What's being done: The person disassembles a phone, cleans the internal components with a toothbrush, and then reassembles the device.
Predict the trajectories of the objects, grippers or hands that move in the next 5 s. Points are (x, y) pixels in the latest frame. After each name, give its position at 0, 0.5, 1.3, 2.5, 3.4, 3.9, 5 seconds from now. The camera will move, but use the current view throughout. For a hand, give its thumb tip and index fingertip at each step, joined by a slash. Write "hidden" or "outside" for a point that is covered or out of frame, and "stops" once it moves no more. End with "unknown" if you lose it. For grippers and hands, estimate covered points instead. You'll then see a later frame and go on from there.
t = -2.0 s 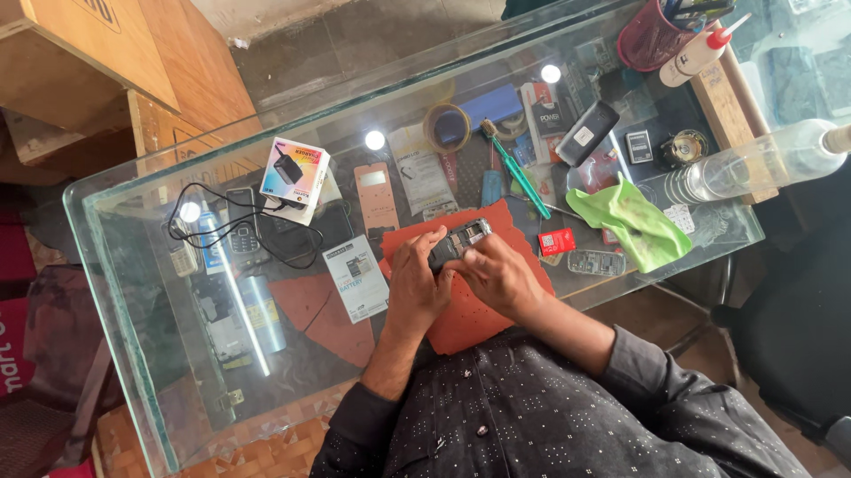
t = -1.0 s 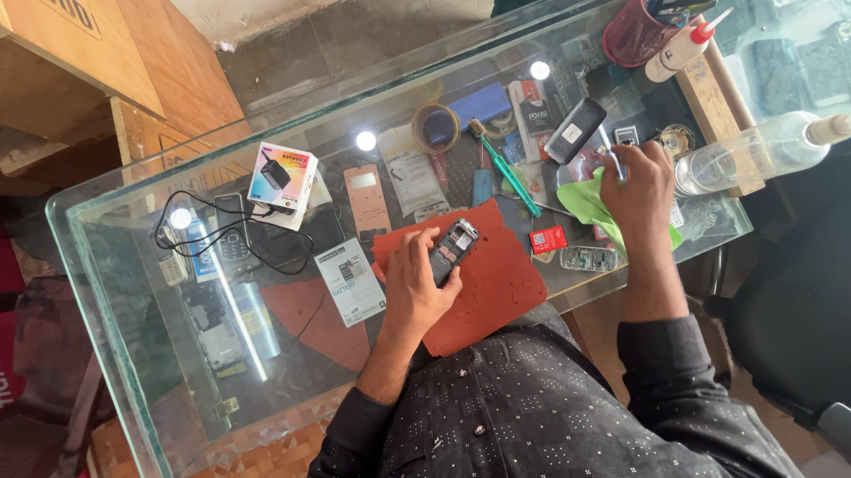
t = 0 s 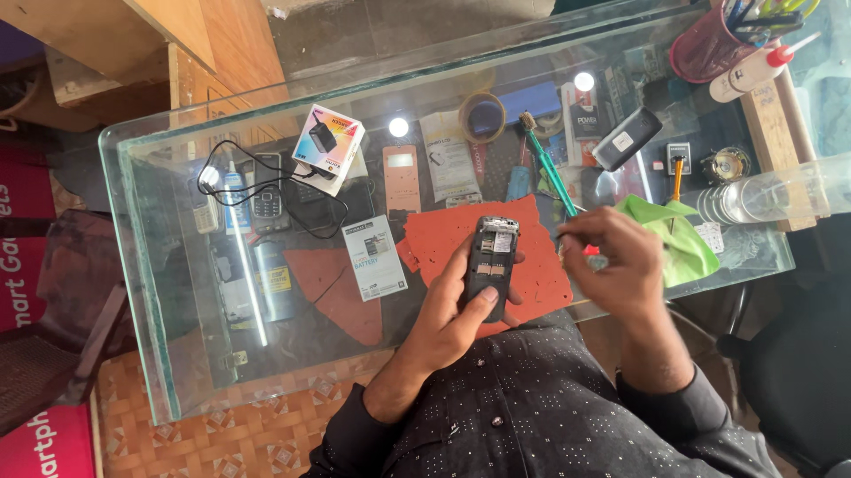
left hand: (493, 292)/(496, 229) (503, 287)/(498, 233) (504, 287)/(501, 234) (503, 296)/(499, 234) (508, 300)/(503, 237) (512, 300)/(506, 231) (473, 260)/(456, 228)
right hand: (569, 239)/(570, 227) (508, 262)/(512, 248) (506, 263)/(513, 250) (522, 279)/(502, 254) (521, 276)/(507, 247) (518, 261)/(516, 242) (657, 175)/(658, 168)

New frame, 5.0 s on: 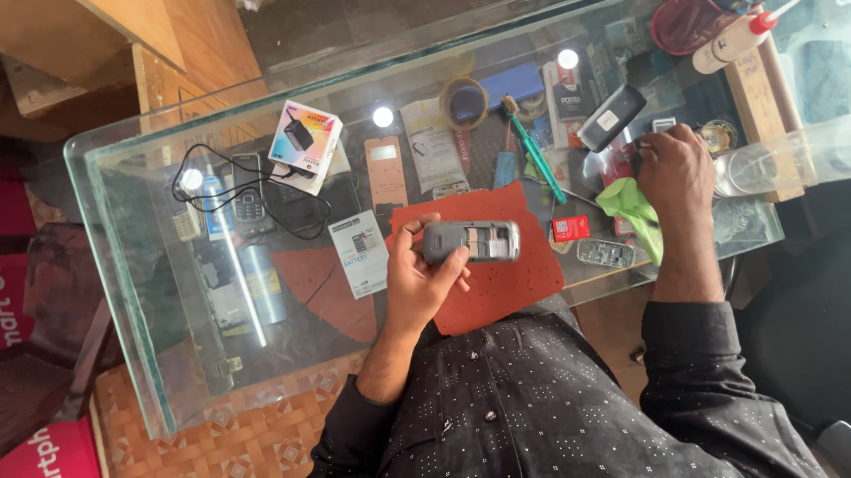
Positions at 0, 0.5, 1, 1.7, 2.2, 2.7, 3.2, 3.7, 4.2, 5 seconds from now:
grey and black keypad phone: (472, 242) (449, 257) (444, 258) (442, 282) (432, 269) (402, 270) (427, 279) (434, 280) (451, 284) (453, 290)
small SIM card: hidden hidden hidden (477, 296) (455, 290) (437, 285) (438, 287) (445, 287) (457, 293) hidden
left hand: (460, 251)/(441, 218) (430, 234)/(440, 225) (426, 237)/(436, 230) (426, 256)/(442, 244) (420, 246)/(424, 231) (387, 241)/(380, 219) (418, 253)/(422, 220) (426, 254)/(429, 221) (442, 254)/(456, 232) (447, 259)/(461, 237)
right hand: (643, 151)/(644, 144) (621, 156)/(631, 154) (614, 156)/(617, 151) (488, 291)/(484, 284) (469, 292)/(468, 285) (450, 291)/(450, 282) (454, 300)/(453, 297) (462, 311)/(452, 294) (470, 310)/(460, 295) (468, 306)/(461, 292)

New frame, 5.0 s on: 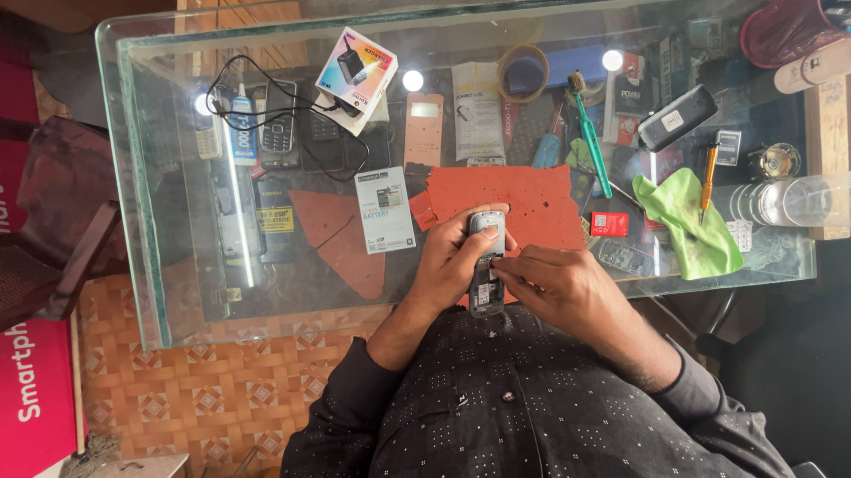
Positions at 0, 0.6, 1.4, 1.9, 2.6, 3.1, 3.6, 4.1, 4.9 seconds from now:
right hand: (503, 281)/(498, 266) (505, 288)/(500, 273) (504, 287)/(501, 268) (507, 279)/(505, 264) (508, 280)/(505, 263) (507, 278)/(505, 261) (511, 279)/(506, 262) (510, 279)/(506, 260) (513, 278)/(513, 258)

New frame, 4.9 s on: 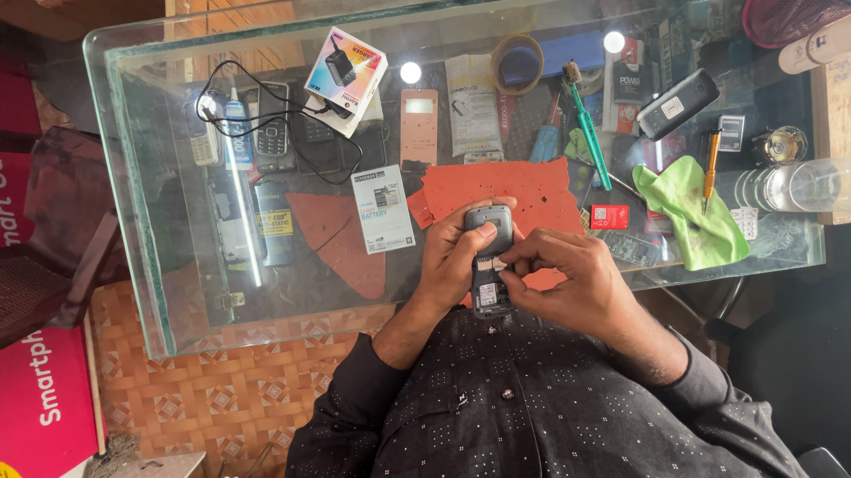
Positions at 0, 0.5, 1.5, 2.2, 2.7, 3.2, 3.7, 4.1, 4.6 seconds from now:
grey and black keypad phone: (489, 260) (479, 244) (471, 229) (470, 227) (487, 223) (496, 213) (497, 219) (485, 211) (484, 197)
black phone back cover: (678, 104) (678, 104) (678, 104) (678, 104) (678, 104) (678, 104) (678, 104) (682, 101) (536, 172)
red phone battery: (609, 215) (609, 215) (609, 215) (620, 212) (559, 220) (503, 238) (495, 241) (488, 228) (492, 206)
small SIM card: (487, 264) (479, 245) (473, 232) (473, 228) (488, 225) hidden hidden hidden hidden
left hand: (485, 229)/(510, 204) (473, 208)/(493, 181) (453, 195)/(485, 193) (452, 191)/(492, 191) (467, 193)/(512, 193) (476, 184)/(519, 199) (481, 195)/(508, 201) (489, 192)/(503, 180) (493, 200)/(485, 164)
right hand: (508, 278)/(508, 257) (646, 175)/(653, 171) (752, 168)/(744, 159) (600, 219)/(605, 198) (578, 224)/(567, 216) (519, 236)/(522, 219) (504, 242)/(503, 225) (639, 140)/(661, 118) (588, 191)/(578, 207)

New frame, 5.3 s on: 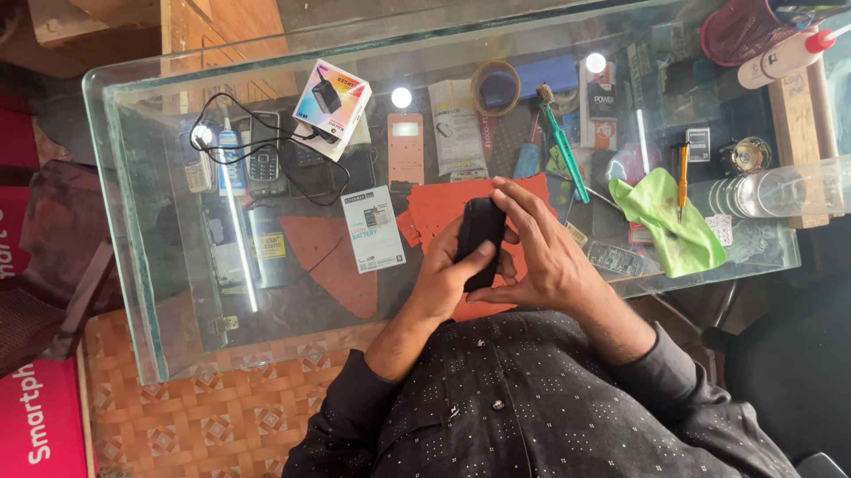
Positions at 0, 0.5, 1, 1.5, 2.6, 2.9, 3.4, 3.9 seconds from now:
grey and black keypad phone: (477, 247) (431, 218) (434, 213) (453, 234) (462, 234) (473, 236) (460, 233) (496, 269)
black phone back cover: (480, 240) (461, 232) stops
red phone battery: (444, 227) (426, 232) (436, 241) (448, 252) (451, 252) (453, 254) (457, 257) (467, 290)
green toothbrush: (564, 146) (561, 143) (467, 222) (494, 221) (514, 234) (511, 231) (520, 232) (581, 178)
left hand: (490, 241)/(503, 219) (439, 217)/(436, 196) (439, 214)/(434, 192) (464, 227)/(470, 212) (467, 225)/(480, 211) (483, 232)/(491, 217) (464, 228)/(475, 210) (501, 278)/(513, 246)
right hand: (473, 298)/(499, 192) (549, 185)/(570, 154) (494, 229)/(485, 220) (513, 224)/(509, 229) (538, 239)/(528, 246) (528, 236)/(526, 243) (535, 234)/(533, 244) (595, 197)/(588, 192)

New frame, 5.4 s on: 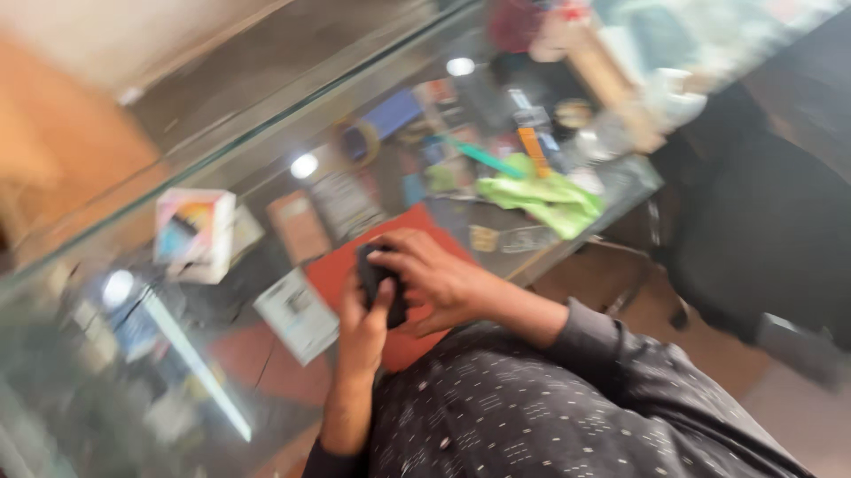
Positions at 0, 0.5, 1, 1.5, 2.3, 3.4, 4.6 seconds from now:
grey and black keypad phone: (382, 284) (392, 279) (397, 305) (400, 284) (418, 315) (407, 283) (423, 358)
black phone back cover: (382, 281) (398, 276) (402, 302) (405, 280) (413, 317) hidden (420, 363)
left hand: (387, 284)/(380, 265) (394, 272)/(384, 247) (403, 325)/(406, 322) (389, 293)/(404, 283) (412, 337)/(408, 294) (414, 313)/(411, 287) (423, 343)/(433, 360)
right hand: (410, 330)/(375, 256) (409, 323)/(390, 246) (409, 313)/(399, 296) (412, 271)/(411, 260) (434, 318)/(426, 292) (424, 277)/(405, 237) (443, 342)/(433, 340)

